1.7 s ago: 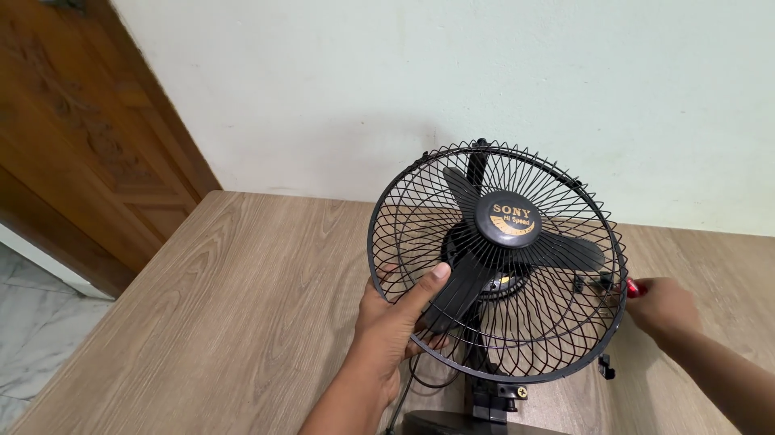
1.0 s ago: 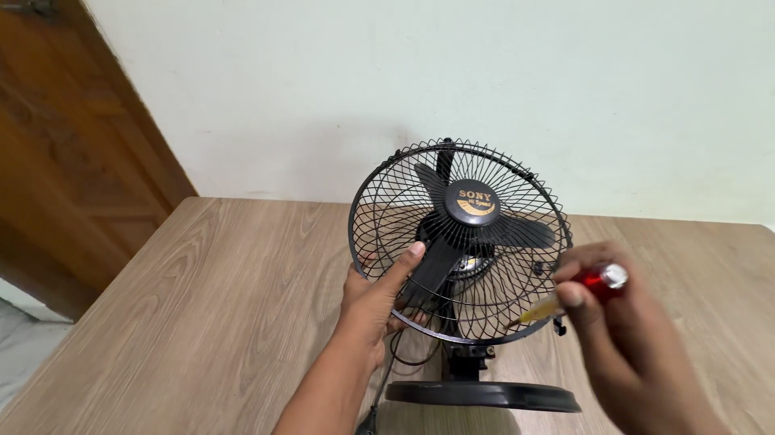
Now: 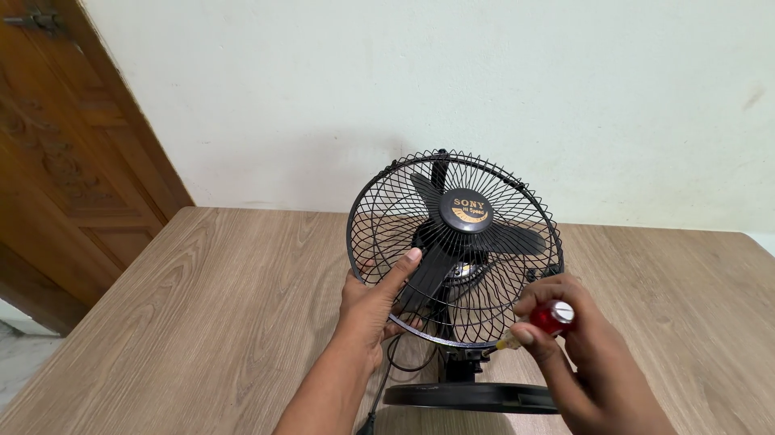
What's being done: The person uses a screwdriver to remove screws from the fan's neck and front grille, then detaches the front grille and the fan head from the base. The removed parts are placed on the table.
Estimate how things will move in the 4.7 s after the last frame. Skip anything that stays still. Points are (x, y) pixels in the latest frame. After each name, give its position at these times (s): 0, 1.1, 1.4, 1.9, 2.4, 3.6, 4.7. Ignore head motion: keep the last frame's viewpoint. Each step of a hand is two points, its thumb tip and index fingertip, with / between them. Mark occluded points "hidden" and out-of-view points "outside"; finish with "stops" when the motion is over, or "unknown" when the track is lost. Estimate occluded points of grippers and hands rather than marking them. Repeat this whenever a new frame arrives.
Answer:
red and yellow screwdriver: (533, 329) (499, 316) (504, 312) (516, 313) (513, 307) (515, 301) (514, 341)
right hand: (521, 328)/(522, 309) (497, 330)/(488, 298) (517, 315)/(507, 286) (524, 298)/(526, 284) (538, 285)/(529, 271) (529, 304)/(530, 263) (491, 351)/(499, 349)

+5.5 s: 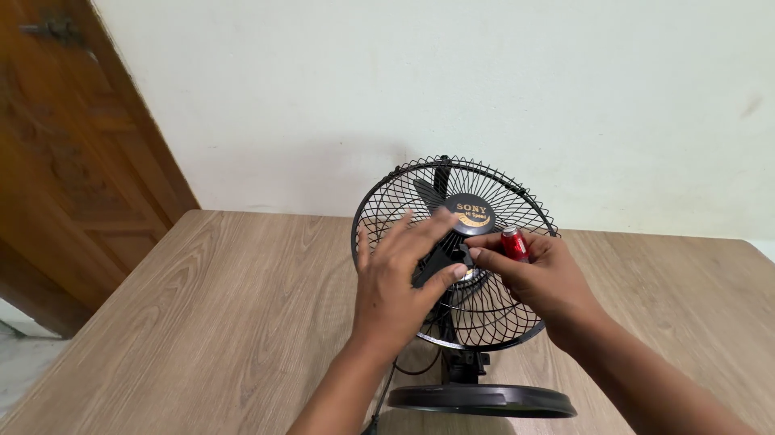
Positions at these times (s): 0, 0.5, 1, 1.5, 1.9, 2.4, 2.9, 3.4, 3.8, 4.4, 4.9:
red and yellow screwdriver: (516, 250) (517, 246) (505, 242) (510, 242) (487, 255) (494, 250) (599, 282) (599, 297) (589, 298) (585, 298) (610, 306)
front wire grille with logo: (465, 238) (465, 238) (465, 238) (465, 238) (465, 238) (478, 235) (465, 228) (472, 226) (468, 226) (471, 235) (485, 229)
black fan head with motor and blades: (455, 257) (455, 257) (455, 257) (455, 257) (455, 257) (468, 254) (458, 246) (464, 244) (460, 245) (463, 253) (475, 250)
small black clamp with screw: (464, 254) (460, 241) (458, 250) (452, 243) (452, 239) (459, 233) (579, 275) (563, 296) (561, 310) stops
left hand: (465, 271)/(451, 219) (469, 264)/(453, 235) (462, 263)/(433, 216) (453, 250)/(419, 217) (458, 252)/(425, 221) (418, 256)/(413, 275) (409, 255)/(403, 269) (415, 253)/(409, 270) (410, 254)/(399, 272) (413, 259)/(395, 270) (420, 249)/(390, 247)
right hand: (477, 253)/(474, 251) (477, 241)/(473, 249) (464, 251)/(471, 263) (470, 246)/(470, 239) (460, 256)/(451, 239) (460, 248)/(457, 241) (578, 285)/(594, 289) (582, 301)/(589, 298) (574, 302)/(583, 302) (578, 232)/(556, 273) (587, 236)/(587, 266)

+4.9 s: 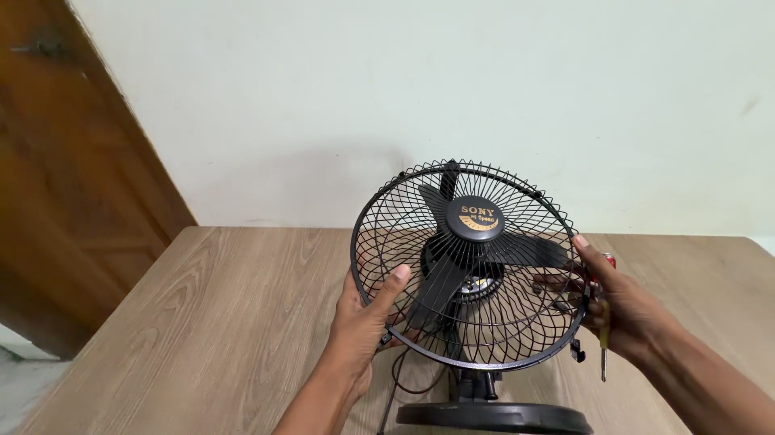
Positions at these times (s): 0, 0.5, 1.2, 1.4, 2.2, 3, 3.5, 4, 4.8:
red and yellow screwdriver: (605, 314) (627, 265) (475, 249) (451, 251) (421, 342) (425, 373) (413, 367) (425, 314) (438, 297)
front wire grille with logo: (472, 242) (461, 189) (280, 220) (249, 246) (283, 368) (299, 383) (293, 381) (297, 381) (317, 375)
black fan head with motor and blades: (464, 263) (453, 214) (279, 215) (254, 218) (293, 295) (314, 335) (315, 341) (318, 338) (328, 332)
left hand: (407, 265)/(379, 262) (365, 227)/(343, 203) (178, 284)/(176, 226) (49, 269)/(174, 233) (219, 303)/(248, 314) (239, 311)/(249, 311) (255, 320)/(253, 306) (258, 320)/(249, 306) (255, 315)/(235, 326)
right hand: (579, 242)/(580, 273) (604, 191)/(579, 222) (415, 238)/(429, 220) (382, 258)/(405, 191) (384, 370)/(370, 273) (424, 381)/(385, 344) (404, 397)/(381, 356) (397, 336)/(405, 319) (423, 323)/(423, 297)

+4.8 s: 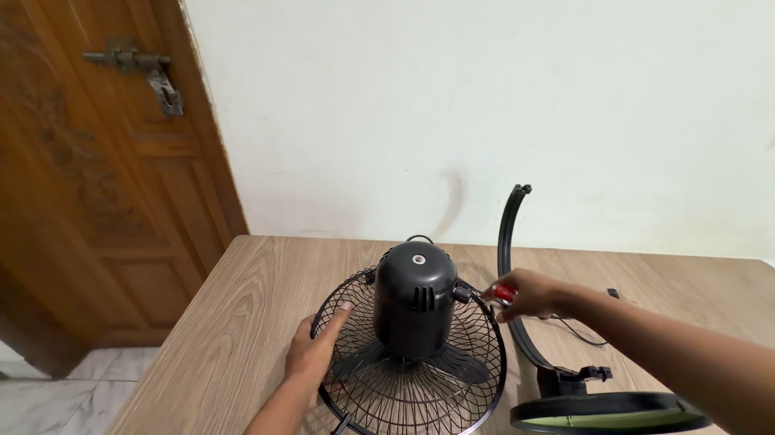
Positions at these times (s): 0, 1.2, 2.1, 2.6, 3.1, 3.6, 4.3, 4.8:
red and yellow screwdriver: (507, 296) (529, 229) (518, 229) (567, 253) (536, 252) (524, 259) (531, 266) (540, 265)
front wire grille with logo: (411, 365) (432, 324) (434, 335) (434, 338) (446, 335) (447, 334) (453, 336) (461, 318)
black fan head with motor and blades: (413, 326) (399, 285) (413, 310) (416, 313) (423, 310) (424, 308) (428, 308) (435, 299)
left hand: (348, 308)/(312, 322) (374, 372)/(402, 402) (277, 329)/(333, 329) (294, 314)/(343, 340) (308, 291)/(346, 328) (350, 192)/(398, 226) (345, 203)/(368, 219) (349, 295)/(361, 287)
right hand: (497, 320)/(489, 297) (483, 227)/(476, 219) (501, 250)/(488, 237) (522, 246)/(521, 250) (487, 226)/(487, 238) (479, 226)/(482, 244) (488, 231)/(493, 244) (501, 229)/(504, 241)

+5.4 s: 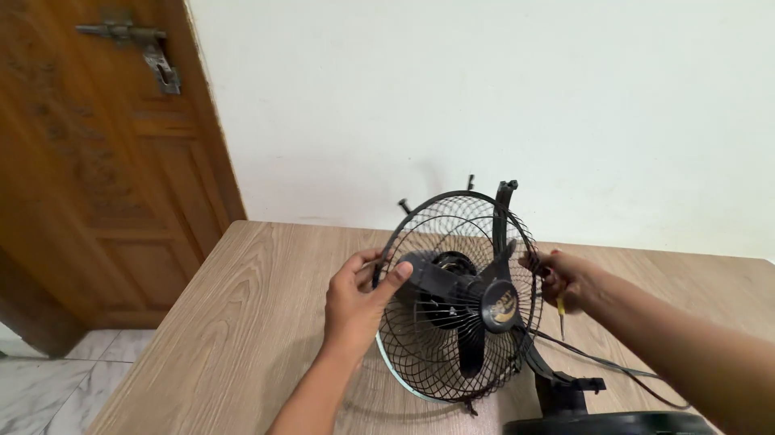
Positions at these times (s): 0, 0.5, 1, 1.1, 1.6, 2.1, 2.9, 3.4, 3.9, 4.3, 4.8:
red and yellow screwdriver: (558, 296) (561, 305) (562, 307) (562, 307) (568, 315) (563, 310) (589, 292) (505, 241) (438, 293) (458, 280) (559, 261)
front wire grille with logo: (478, 301) (483, 296) (483, 298) (483, 298) (489, 305) (484, 303) (487, 245) (324, 183) (248, 314) (230, 297) (277, 287)
left hand: (410, 265)/(391, 257) (383, 240)/(390, 251) (360, 230)/(388, 260) (355, 232)/(382, 259) (363, 243)/(377, 250) (413, 315)/(376, 306) (320, 246)/(367, 274) (130, 148)/(148, 186) (153, 287)/(174, 263) (121, 307)/(129, 308) (216, 315)/(203, 324)
right hand: (536, 254)/(528, 264) (542, 263)/(532, 269) (542, 265)/(535, 268) (544, 265)/(534, 270) (549, 273)/(535, 278) (548, 271)/(545, 280) (584, 215)/(574, 238) (486, 176)/(488, 201) (389, 264)/(388, 265) (430, 243)/(427, 244) (516, 212)/(519, 220)

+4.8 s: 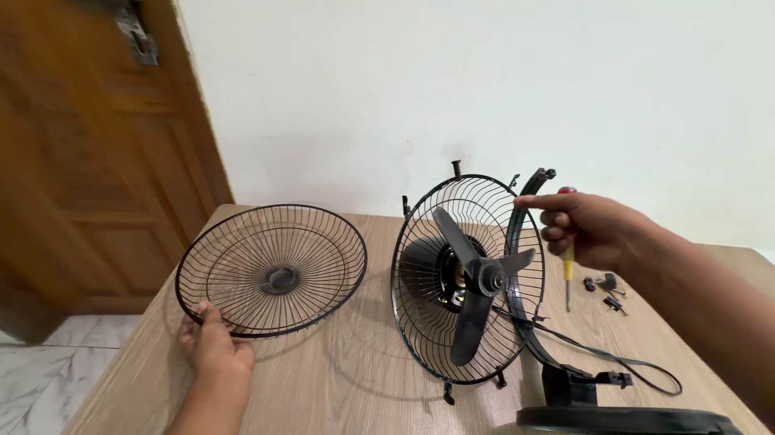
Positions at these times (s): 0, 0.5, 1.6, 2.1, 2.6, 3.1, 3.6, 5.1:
red and yellow screwdriver: (568, 250) (554, 219) (565, 181) (561, 330) (536, 357) (574, 269) (619, 238) (740, 301)
black fan head with motor and blades: (460, 278) (465, 279) (425, 247) (434, 286) (423, 310) (414, 284) (418, 277) (418, 277)
fan base with curved arm: (599, 413) (599, 413) (599, 413) (599, 413) (599, 413) (599, 413) (657, 423) (677, 227)
left hand: (208, 301)/(194, 310) (347, 246)/(356, 259) (422, 241)/(420, 258) (431, 308)/(405, 235) (416, 337)/(390, 251) (422, 313)/(376, 233) outside/(581, 371) (613, 188)/(582, 195)
right hand: (525, 199)/(528, 207) (524, 221)/(531, 213) (516, 208)/(542, 203) (538, 360)/(543, 351) (514, 379)/(493, 368) (530, 262)/(524, 254) (663, 236)/(647, 249) (766, 325)/(735, 314)

